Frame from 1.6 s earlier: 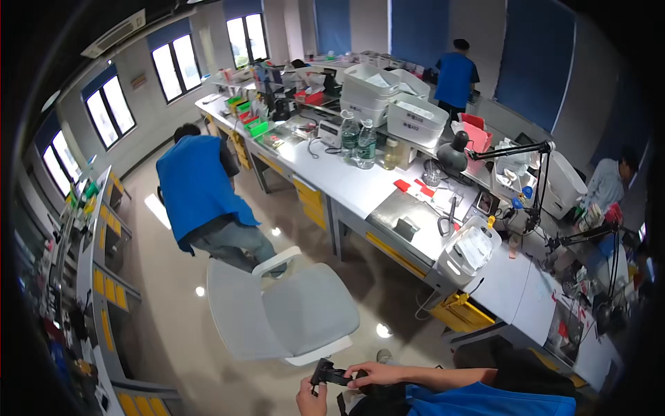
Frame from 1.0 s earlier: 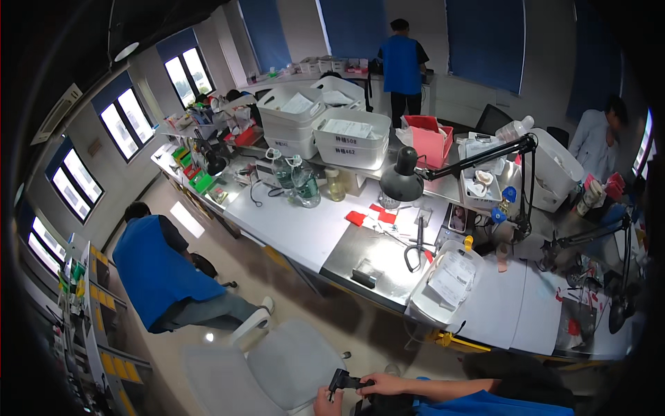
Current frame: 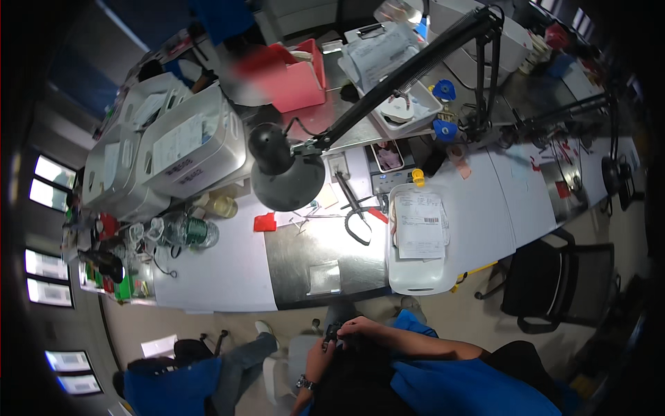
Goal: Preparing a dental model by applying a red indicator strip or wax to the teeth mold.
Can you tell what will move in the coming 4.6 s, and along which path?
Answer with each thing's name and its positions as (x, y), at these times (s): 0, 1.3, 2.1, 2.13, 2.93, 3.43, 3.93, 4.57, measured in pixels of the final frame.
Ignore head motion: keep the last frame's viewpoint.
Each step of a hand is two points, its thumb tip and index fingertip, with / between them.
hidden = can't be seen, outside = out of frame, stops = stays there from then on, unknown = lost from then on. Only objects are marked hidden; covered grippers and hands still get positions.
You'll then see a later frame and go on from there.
black wrist camera with strap: (331, 334) hidden (337, 336) (337, 336) (331, 319) (332, 314) (324, 318) (324, 319)
left hand: (334, 341)/(329, 340) (322, 332)/(320, 329) (337, 346)/(340, 343) (337, 345)/(341, 343) (333, 326)/(336, 327) (330, 313)/(333, 311) (328, 319)/(329, 314) (325, 323)/(325, 314)
right hand: (339, 330)/(339, 337) (343, 330)/(340, 328) (342, 343)/(342, 341) (341, 345)/(341, 343) (337, 332)/(341, 326) (335, 321)/(341, 320) (335, 325)/(336, 324) (331, 325)/(331, 326)

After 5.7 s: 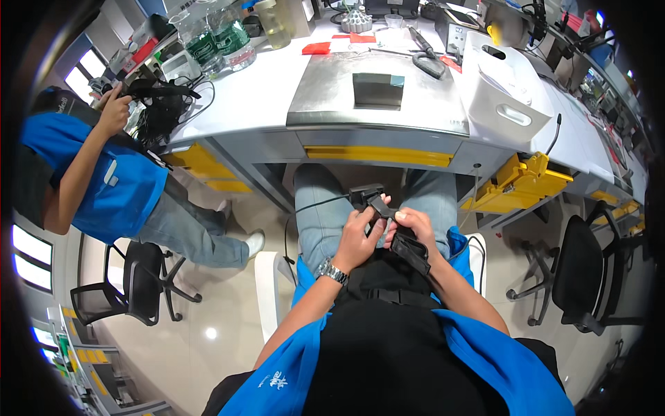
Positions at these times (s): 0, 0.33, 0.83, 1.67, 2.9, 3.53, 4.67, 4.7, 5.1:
black wrist camera with strap: (369, 198) (369, 207) (359, 212) (349, 208) (346, 206) (345, 211) (362, 221) (360, 221) (354, 225)
black wrist camera with strap: (410, 250) (409, 240) (386, 234) (381, 217) hidden hidden hidden hidden (372, 258)
left hand: (381, 218)/(383, 200) (377, 226)/(376, 215) (346, 207)/(360, 214) (323, 191)/(341, 197) (355, 200)/(353, 164) (354, 205)/(352, 170) (383, 192)/(375, 167) (381, 190)/(377, 167) (376, 193)/(374, 190)
right hand: (400, 212)/(394, 223) (397, 205)/(389, 215) (373, 215)/(368, 204) (362, 220)/(368, 194) (365, 212)/(358, 212) (358, 225)/(356, 206) (366, 230)/(364, 232) (365, 230)/(363, 233) (352, 229)/(356, 240)

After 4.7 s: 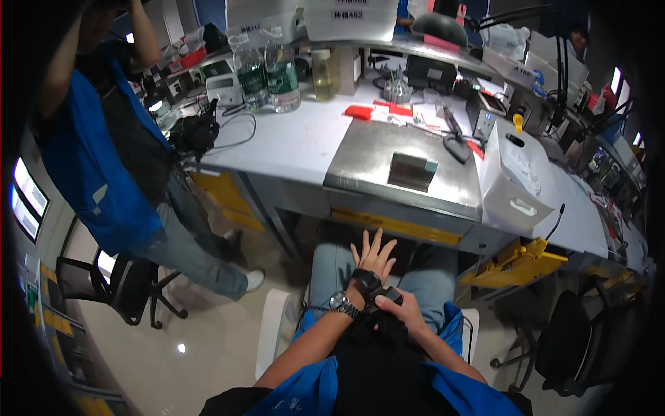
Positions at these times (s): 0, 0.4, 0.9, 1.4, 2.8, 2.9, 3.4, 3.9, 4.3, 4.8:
black wrist camera with strap: (374, 288) (369, 291) (371, 287) (365, 281) (358, 282) (359, 283) (356, 296) (357, 295) (348, 302) (344, 311)
black wrist camera with strap: hidden (380, 321) (380, 324) (382, 316) (385, 302) (386, 304) (380, 325) (380, 325) (378, 335) (382, 331)
left hand: (393, 260)/(394, 240) (387, 262)/(384, 258) (388, 258)/(388, 259) (390, 223)/(391, 223) (364, 220)/(365, 220) (364, 219)/(364, 220) (361, 205)/(364, 210) (365, 206)/(372, 209) (357, 199)/(364, 203) (359, 175)/(365, 178)
right hand: (378, 296)/(374, 298) (367, 294)/(367, 303) (366, 293)/(368, 301) (362, 285)/(368, 294) (362, 276)/(362, 291) (364, 279)/(363, 293) (354, 302)/(352, 303) (360, 298)/(357, 298) (359, 311)/(357, 293) (366, 301)/(363, 304)

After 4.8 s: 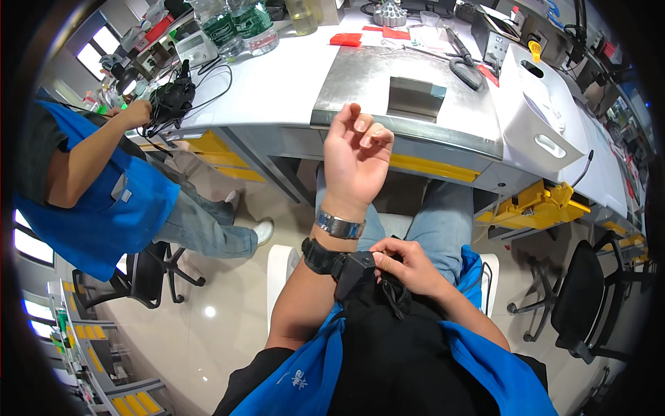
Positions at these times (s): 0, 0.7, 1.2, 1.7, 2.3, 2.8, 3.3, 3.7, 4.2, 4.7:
black wrist camera with strap: (348, 270) (384, 336) (372, 345) (356, 341) (364, 326) (366, 325) (367, 333) (360, 307) (335, 315) (337, 297)
black wrist camera with strap: (393, 291) (396, 272) (395, 272) (390, 280) hidden hidden hidden hidden hidden hidden
left hand: (348, 106)/(356, 109) (548, 344)/(533, 345) (536, 349)/(524, 339) (524, 354)/(514, 341) (559, 268)/(549, 290) (559, 258)/(553, 283) (554, 255)/(550, 285) (441, 140)/(458, 156) (361, 104)/(364, 120) (341, 106)/(344, 115)
right hand: (373, 257)/(370, 259) (387, 255)/(384, 248) (399, 256)/(396, 248) (387, 273)/(380, 269) (387, 295)/(381, 286) (392, 300)/(389, 291) (403, 301)/(382, 302) (384, 295)/(367, 284) (377, 300)/(364, 292) (352, 313)/(361, 298)

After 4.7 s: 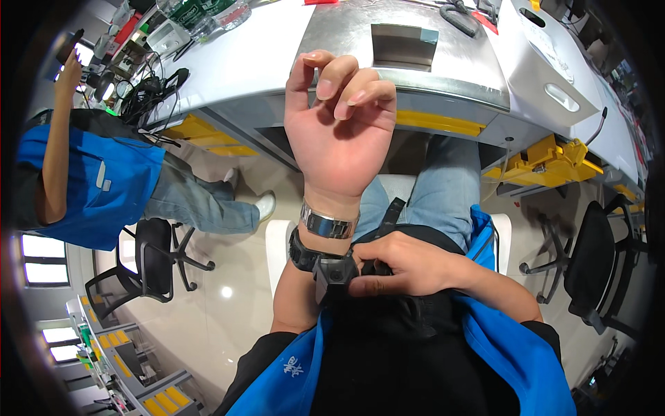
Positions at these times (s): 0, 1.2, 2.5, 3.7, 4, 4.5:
black wrist camera with strap: (332, 276) (403, 304) (308, 254) (346, 220) (354, 220) (348, 222)
black wrist camera with strap: hidden (390, 228) (448, 190) (389, 268) (396, 264) (404, 242)
left hand: (304, 55)/(307, 64) (546, 164)/(549, 195) (345, 108)/(354, 123) (373, 76)/(382, 87) (354, 73)/(368, 79) (397, 93)/(402, 102)
right hand: (350, 295)/(361, 274) (396, 221)/(375, 209) (445, 126)/(404, 140) (341, 230)/(358, 252) (349, 229)/(382, 251) (381, 186)/(371, 216)

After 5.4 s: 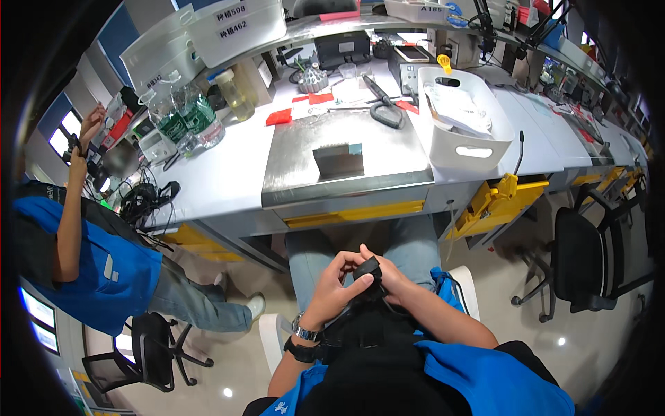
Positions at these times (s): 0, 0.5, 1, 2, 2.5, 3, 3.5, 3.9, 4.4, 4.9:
black wrist camera with strap: (315, 353) (313, 354) (300, 352) (302, 355) (306, 356) (309, 363) (308, 366) hidden hidden hidden
black wrist camera with strap: (368, 276) (358, 277) (363, 276) (355, 283) (345, 284) (358, 280) (350, 283) (351, 281) (369, 283) (379, 292)
left hand: (370, 276)/(362, 262) (350, 261)/(347, 258) (337, 270)/(344, 270) (352, 289)/(354, 291) (342, 278)/(346, 265) (369, 282)/(367, 263) (351, 284)/(344, 264) (364, 296)/(350, 272) (371, 294)/(369, 287) (382, 304)/(374, 296)
right hand: (366, 242)/(349, 261) (353, 281)/(347, 267) (362, 274)/(352, 265) (357, 285)/(352, 275) (355, 286)/(358, 273) (354, 286)/(351, 291) (367, 276)/(353, 265) (367, 267)/(355, 249) (373, 260)/(360, 246) (375, 268)/(353, 251)

